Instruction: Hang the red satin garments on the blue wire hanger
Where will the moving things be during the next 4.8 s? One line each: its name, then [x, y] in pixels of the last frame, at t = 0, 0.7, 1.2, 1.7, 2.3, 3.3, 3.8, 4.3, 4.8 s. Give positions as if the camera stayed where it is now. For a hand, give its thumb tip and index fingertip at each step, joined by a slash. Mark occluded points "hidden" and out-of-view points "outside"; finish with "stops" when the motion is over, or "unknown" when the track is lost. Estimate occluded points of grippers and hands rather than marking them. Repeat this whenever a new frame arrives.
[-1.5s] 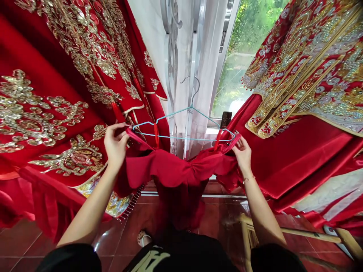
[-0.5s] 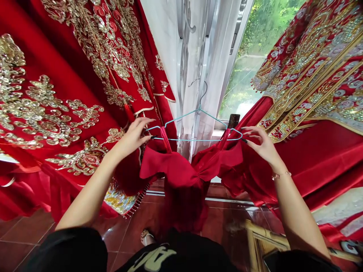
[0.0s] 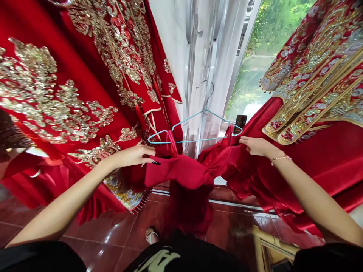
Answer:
red satin dress: [188, 180] [191, 173] [196, 175] [196, 175] [197, 176] [198, 178] [196, 178] [192, 176] [195, 178]
left hand: [157, 160]/[150, 164] [178, 117]/[174, 115] [190, 121]/[193, 111] [184, 117]/[195, 114] [186, 118]/[196, 115] [185, 119]/[195, 114] [186, 118]/[193, 111] [170, 222]/[180, 215] [185, 135]/[175, 111]
right hand: [247, 148]/[237, 145] [234, 134]/[236, 138] [246, 134]/[242, 123] [224, 113]/[218, 104] [238, 129]/[230, 123] [225, 121]/[240, 124] [221, 95]/[222, 103] [228, 224]/[233, 232] [229, 142]/[235, 127]

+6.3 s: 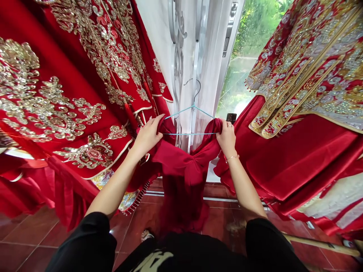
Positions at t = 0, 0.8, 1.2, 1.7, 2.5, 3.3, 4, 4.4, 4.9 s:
red satin dress: [186, 171] [187, 175] [187, 167] [189, 188] [194, 205] [191, 199] [190, 198] [196, 194] [186, 191]
left hand: [159, 133]/[163, 115] [161, 130]/[160, 117] [147, 122]/[154, 118] [146, 163]/[151, 165] [174, 195]/[176, 198] [185, 178]/[180, 185] [182, 179]/[183, 179] [150, 179]/[154, 172] [146, 178]/[149, 171]
right hand: [220, 132]/[219, 120] [224, 133]/[224, 131] [239, 131]/[235, 132] [236, 167]/[235, 163] [223, 188]/[227, 182] [211, 187]/[214, 176] [209, 174]/[206, 168] [250, 158]/[248, 153] [226, 141]/[223, 144]

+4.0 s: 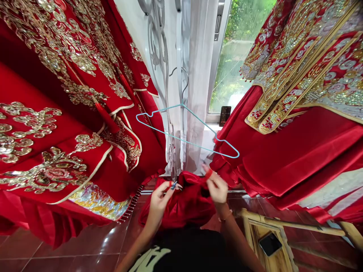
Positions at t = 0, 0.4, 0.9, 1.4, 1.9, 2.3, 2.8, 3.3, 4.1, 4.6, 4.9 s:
red satin dress: [186, 202] [192, 198] [180, 197] [169, 200] [168, 195] [170, 198] [176, 197] [177, 197] [180, 194] [179, 193] [178, 192]
blue wire hanger: [184, 126] [184, 126] [179, 126] [189, 129] [194, 128] [187, 128] [184, 127] stops
left hand: [175, 187]/[176, 186] [137, 192]/[142, 182] [132, 192]/[135, 183] [112, 160]/[121, 152] [122, 122]/[136, 124] [152, 114]/[144, 127] [144, 123]/[147, 128] [146, 123]/[149, 128] [147, 202]/[138, 205] [126, 169]/[126, 170] [123, 160]/[118, 160]
right hand: [205, 178]/[201, 172] [248, 158]/[246, 153] [222, 141]/[218, 144] [236, 137]/[227, 134] [238, 133]/[230, 132] [229, 135]/[224, 135] [227, 136]/[218, 133] [221, 131]/[217, 134] [218, 168]/[220, 165] [221, 170]/[220, 162] [225, 165]/[225, 166]

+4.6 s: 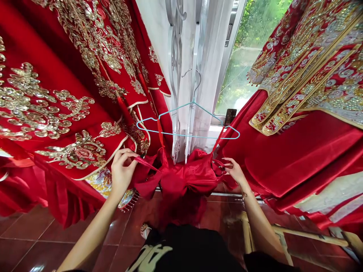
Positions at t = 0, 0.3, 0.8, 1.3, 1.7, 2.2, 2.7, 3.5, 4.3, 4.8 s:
red satin dress: [183, 184] [182, 183] [181, 174] [182, 178] [189, 177] [190, 178] [184, 175] [178, 172] [183, 172] [185, 171]
left hand: [138, 157]/[137, 158] [136, 149]/[131, 149] [145, 114]/[136, 106] [162, 118]/[161, 114] [159, 116]/[160, 115] [163, 118]/[164, 117] [148, 147]/[157, 140] [137, 128]/[129, 127] [170, 114]/[175, 109] [165, 112]/[178, 106]
right hand: [223, 168]/[223, 161] [227, 164]/[228, 164] [245, 164]/[247, 159] [229, 159]/[230, 152] [245, 158]/[245, 158] [224, 130]/[227, 108] [233, 143]/[229, 139] [223, 134]/[222, 135] [224, 147]/[220, 138] [234, 126]/[236, 115]

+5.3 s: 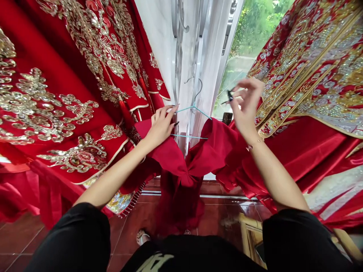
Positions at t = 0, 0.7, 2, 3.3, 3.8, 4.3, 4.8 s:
red satin dress: [184, 174] [184, 173] [186, 175] [187, 173] [184, 168] [190, 188] [179, 210]
blue wire hanger: [192, 124] [192, 122] [193, 124] [193, 124] [190, 127] [199, 123] [195, 126]
left hand: [172, 125]/[179, 109] [163, 120]/[174, 104] [163, 130]/[163, 114] [157, 127]/[158, 112] [142, 117]/[145, 104] [158, 139]/[162, 144] [149, 196]/[155, 198]
right hand: [224, 104]/[227, 86] [213, 129]/[206, 113] unknown

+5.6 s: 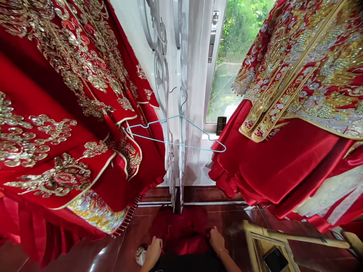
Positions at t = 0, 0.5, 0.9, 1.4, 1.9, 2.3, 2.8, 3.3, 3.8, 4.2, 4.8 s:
red satin dress: [184, 238] [180, 228] [176, 221] [185, 218] [187, 220] [186, 218] [184, 222] [183, 222] [179, 221] [177, 220] [177, 224]
left hand: [156, 248]/[162, 249] [145, 230]/[154, 226] [145, 212]/[154, 212] [177, 207]/[186, 197] [183, 209]/[188, 191] [181, 207]/[187, 196] [175, 209]/[180, 200] [175, 209]/[182, 201] [168, 202]/[173, 182] [171, 208]/[179, 190] [178, 201]/[178, 203]
right hand: [214, 237]/[209, 237] [208, 212]/[206, 213] [197, 191]/[193, 191] [185, 193]/[180, 189] [186, 187]/[183, 191] [187, 186]/[186, 193] [195, 195]/[195, 201] [185, 204]/[180, 199] [184, 202]/[182, 197] [184, 198]/[183, 203] [183, 191]/[183, 195]

